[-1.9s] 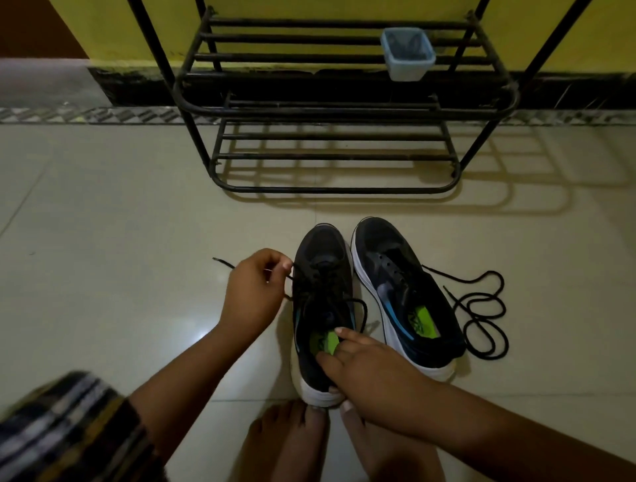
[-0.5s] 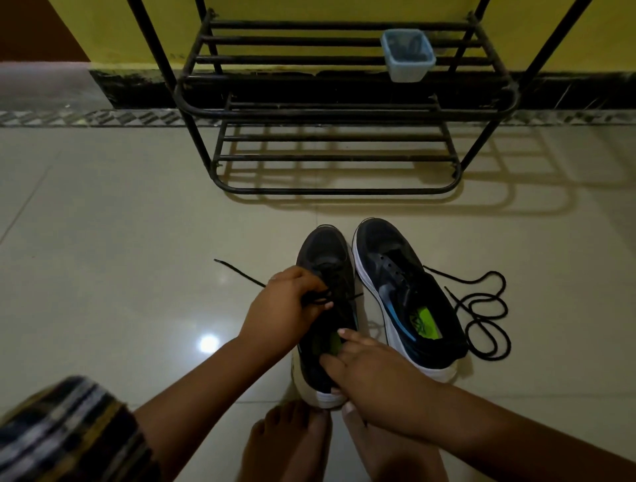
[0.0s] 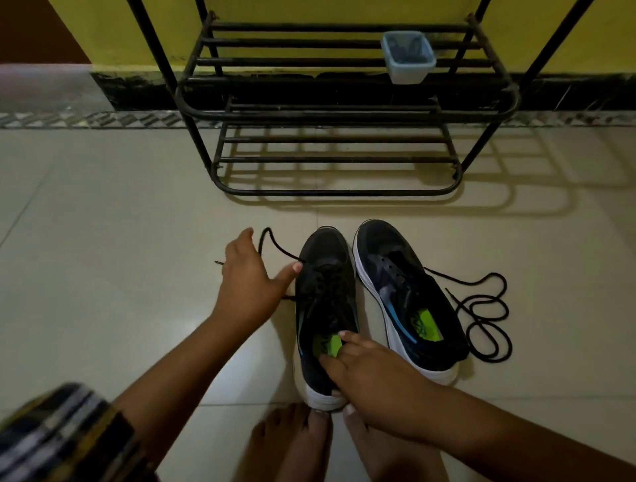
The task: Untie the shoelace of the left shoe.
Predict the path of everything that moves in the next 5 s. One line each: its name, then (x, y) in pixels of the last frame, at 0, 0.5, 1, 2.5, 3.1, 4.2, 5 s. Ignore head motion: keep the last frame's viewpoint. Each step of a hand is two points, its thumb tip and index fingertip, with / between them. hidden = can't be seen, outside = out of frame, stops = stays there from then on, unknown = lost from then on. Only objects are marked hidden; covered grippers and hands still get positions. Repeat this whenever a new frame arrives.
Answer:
black shoelace: (302, 276) (305, 289) (308, 292) (322, 295) (338, 287) stops
left hand: (296, 264)/(255, 230) (319, 308)/(319, 291) (311, 310)/(311, 299) (311, 311)/(315, 311) (313, 314)/(317, 312) (311, 314)/(316, 311) (310, 313)/(327, 279)
right hand: (356, 415)/(324, 372) (318, 344)/(308, 319) (350, 333)/(319, 290) (334, 347)/(380, 353) (406, 238)/(405, 262) (366, 317)/(337, 294) (380, 361)/(370, 321)

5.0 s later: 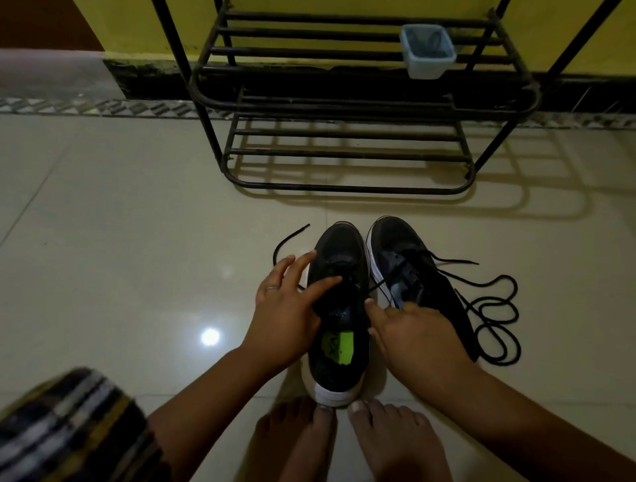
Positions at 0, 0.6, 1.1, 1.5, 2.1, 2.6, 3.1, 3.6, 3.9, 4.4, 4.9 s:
black shoelace: (345, 283) (346, 282) (343, 279) (331, 275) (304, 279) (312, 282) (321, 284) (326, 289) (335, 289) (339, 290) (345, 290)
left hand: (319, 308)/(337, 275) (332, 334)/(339, 292) (345, 332)/(348, 317) (329, 267)/(328, 273) (287, 291)/(269, 246) (313, 307)/(316, 290) (326, 326)/(322, 308) stops
right hand: (387, 359)/(379, 319) (381, 336)/(375, 316) (374, 343)/(375, 323) (373, 341)/(371, 326) (383, 356)/(374, 325) (349, 359)/(363, 328) (354, 366)/(339, 333) (344, 335)/(362, 340) (362, 324)/(363, 327) (394, 288)/(393, 312) (388, 279)/(386, 317)

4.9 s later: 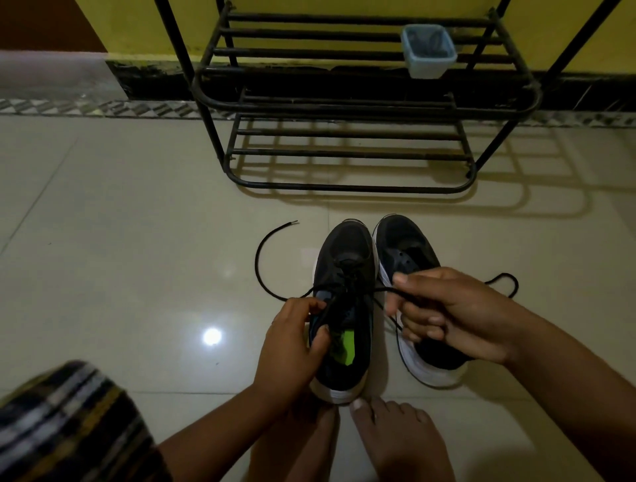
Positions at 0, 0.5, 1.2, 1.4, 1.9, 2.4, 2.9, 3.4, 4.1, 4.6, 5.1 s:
black sneaker with white sole: (345, 308) (343, 308) (344, 308) (345, 309) (345, 308) (343, 309) (338, 309) stops
black shoelace: (348, 287) (356, 266) (353, 274) (353, 274) (353, 274) (356, 276) (347, 274) (307, 259) (297, 265) (287, 275) (322, 273)
left hand: (327, 325)/(325, 303) (327, 323)/(326, 302) (321, 314)/(331, 275) (321, 313)/(334, 278) (331, 330)/(346, 279) (341, 319)/(354, 291) (341, 313)/(361, 294) (304, 257)/(280, 208) (252, 243)/(267, 249) (229, 245)/(239, 236) (332, 283)/(324, 272)
right hand: (390, 277)/(388, 314) (445, 232)/(428, 231) (401, 322)/(379, 311) (385, 339)/(382, 341) (399, 341)/(390, 329) (389, 330)/(380, 329) (378, 342)/(365, 332) (361, 368)/(365, 361) (360, 382)/(358, 360) (356, 371)/(354, 366) (367, 391)/(354, 365)

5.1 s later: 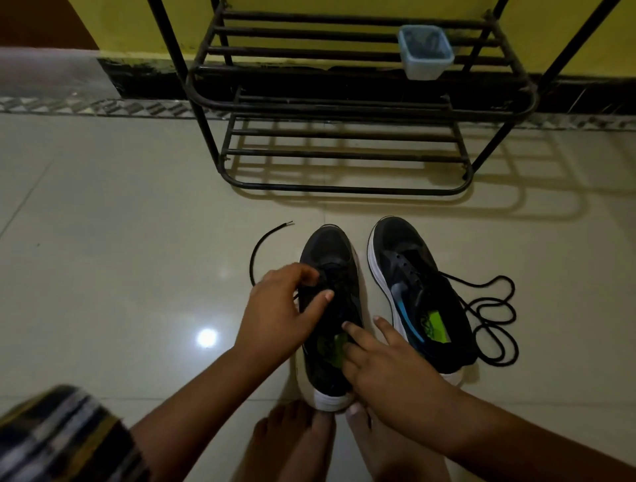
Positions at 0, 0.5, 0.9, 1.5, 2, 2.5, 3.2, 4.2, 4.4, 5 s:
black shoelace: (318, 276) (306, 275) (309, 275) (311, 276) (310, 277) (314, 278) (337, 268) (348, 278) (331, 272) (332, 274)
left hand: (328, 287)/(320, 276) (304, 292)/(313, 293) (306, 295)/(318, 293) (301, 298)/(313, 296) (298, 302)/(311, 288) (298, 303)/(312, 291) (299, 304)/(313, 292) (302, 303)/(315, 289) (303, 300)/(314, 277) (329, 305)/(337, 279)
right hand: (363, 397)/(350, 370) (337, 358)/(357, 343) (344, 332)/(325, 263) (353, 331)/(331, 307) (343, 342)/(331, 339) (330, 367)/(330, 362) (381, 261)/(363, 253) (404, 249)/(409, 230) (378, 318)/(342, 280) (379, 331)/(371, 319)

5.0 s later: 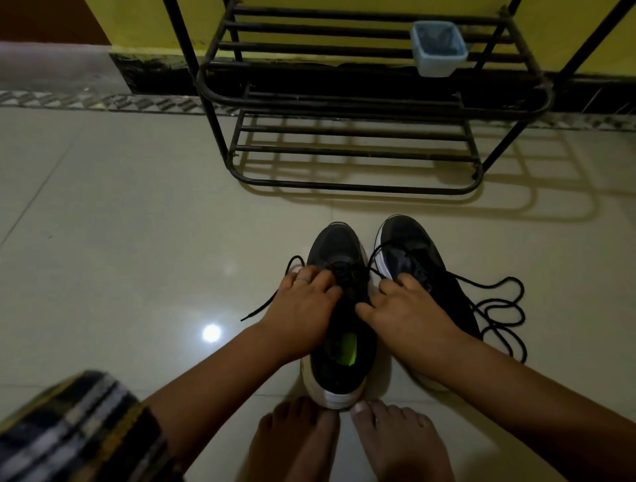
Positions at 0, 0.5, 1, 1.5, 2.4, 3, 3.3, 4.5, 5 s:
black shoelace: (340, 271) (341, 271) (343, 273) (342, 272) (326, 268) (343, 270) (334, 266) (323, 268) (316, 273)
left hand: (336, 303)/(344, 277) (338, 300)/(347, 263) (323, 310)/(337, 296) (337, 310)/(331, 307) (299, 264)/(295, 254) (336, 273)/(337, 267) (299, 229)/(312, 242) (310, 247)/(318, 270) (310, 280)/(288, 248)
right hand: (386, 330)/(378, 318) (386, 353)/(380, 340) (386, 363)/(378, 345) (389, 365)/(379, 346) (392, 368)/(379, 343) (377, 352)/(377, 354) (387, 384)/(376, 358) (375, 366)/(375, 362) (392, 395)/(386, 373)

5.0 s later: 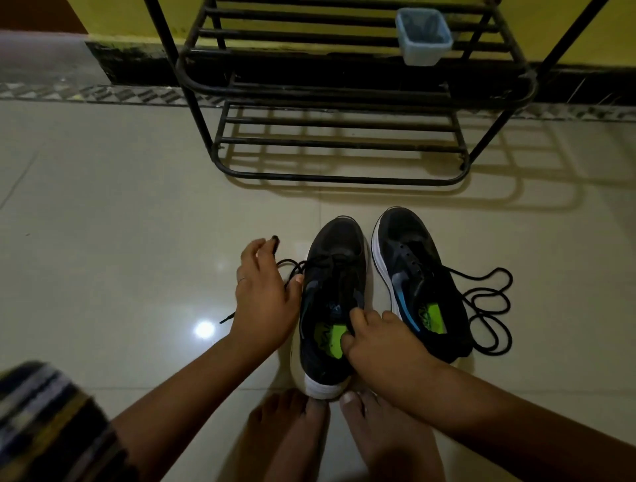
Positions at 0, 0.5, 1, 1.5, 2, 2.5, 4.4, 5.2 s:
black shoelace: (303, 265) (309, 264) (314, 264) (314, 265) (324, 261) (326, 261) (348, 260) (359, 269)
left hand: (297, 272)/(274, 241) (320, 302)/(308, 267) (321, 303)/(312, 271) (323, 307)/(313, 271) (318, 313)/(311, 273) (318, 312)/(316, 274) (307, 311)/(311, 276) (309, 309)/(310, 275)
right hand: (381, 385)/(374, 363) (332, 366)/(329, 306) (344, 318)/(326, 279) (346, 338)/(323, 325) (367, 265)/(385, 277) (336, 272)/(339, 250) (360, 279)/(364, 259) (406, 283)/(397, 283)

